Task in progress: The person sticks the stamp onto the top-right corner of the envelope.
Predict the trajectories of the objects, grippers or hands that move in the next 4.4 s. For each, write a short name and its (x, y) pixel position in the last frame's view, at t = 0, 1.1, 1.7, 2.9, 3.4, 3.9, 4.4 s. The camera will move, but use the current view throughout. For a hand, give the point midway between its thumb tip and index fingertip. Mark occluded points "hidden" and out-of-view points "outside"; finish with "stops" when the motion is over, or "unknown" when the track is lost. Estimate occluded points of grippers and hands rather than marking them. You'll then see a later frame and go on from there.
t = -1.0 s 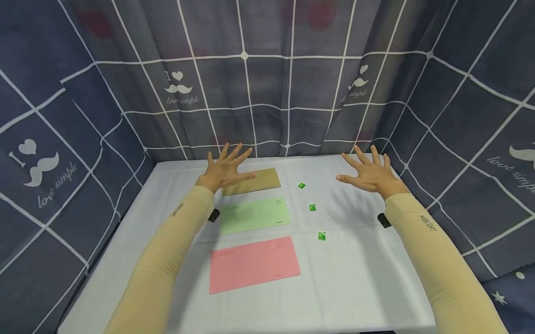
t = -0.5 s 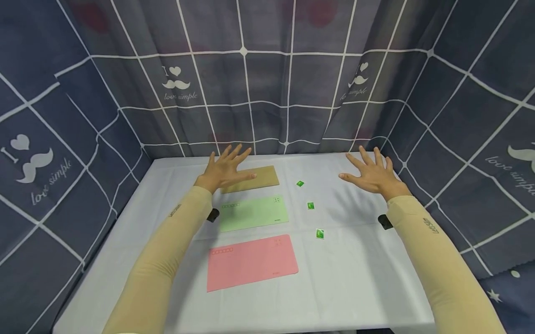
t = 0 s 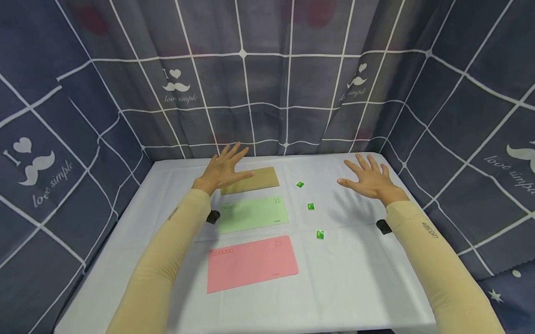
right hand: (342, 170) (340, 177) (338, 176) (338, 179) (339, 184) (336, 186) (334, 188)

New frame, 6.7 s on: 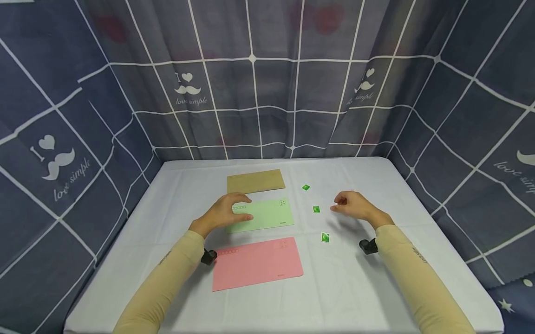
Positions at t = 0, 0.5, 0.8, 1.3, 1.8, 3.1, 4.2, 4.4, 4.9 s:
left hand: (250, 211) (250, 214) (251, 215) (251, 217) (251, 220) (253, 227) (253, 233) (254, 236) (255, 244)
right hand: (333, 207) (331, 208) (330, 209) (330, 213) (329, 214) (327, 222) (326, 232) stops

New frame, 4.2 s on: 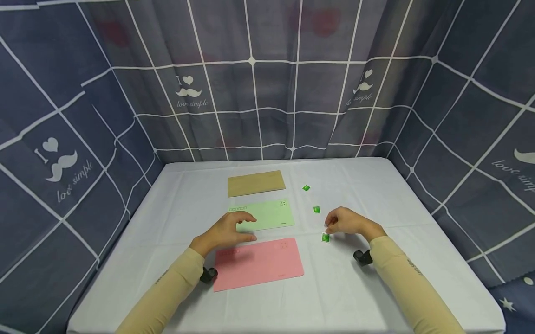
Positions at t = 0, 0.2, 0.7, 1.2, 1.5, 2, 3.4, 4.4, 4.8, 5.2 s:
left hand: (253, 233) (254, 236) (256, 244) (255, 250) (255, 253) (255, 257) (252, 265) stops

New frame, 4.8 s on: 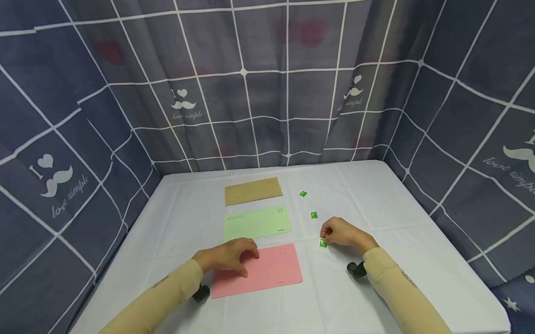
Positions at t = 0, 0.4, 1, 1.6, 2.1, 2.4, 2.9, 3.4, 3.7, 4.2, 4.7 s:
green postage stamp: (324, 243) (323, 243) (322, 242) (323, 241) (321, 240) (319, 240) (313, 238) (308, 238) (303, 238) (297, 238) (294, 238)
right hand: (323, 244) (322, 243) (321, 241) (321, 240) (320, 239) (318, 237) (312, 235) (306, 235) (302, 235) (296, 235) (292, 235)

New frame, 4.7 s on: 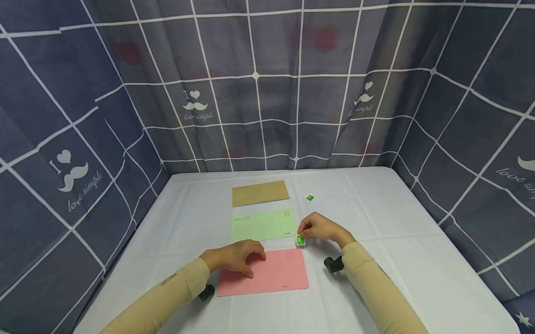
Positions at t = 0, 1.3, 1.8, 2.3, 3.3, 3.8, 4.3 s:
green postage stamp: (301, 241) (294, 244) (291, 245) (290, 246) (285, 249) stops
right hand: (299, 238) (292, 241) (289, 243) (288, 244) (283, 248) stops

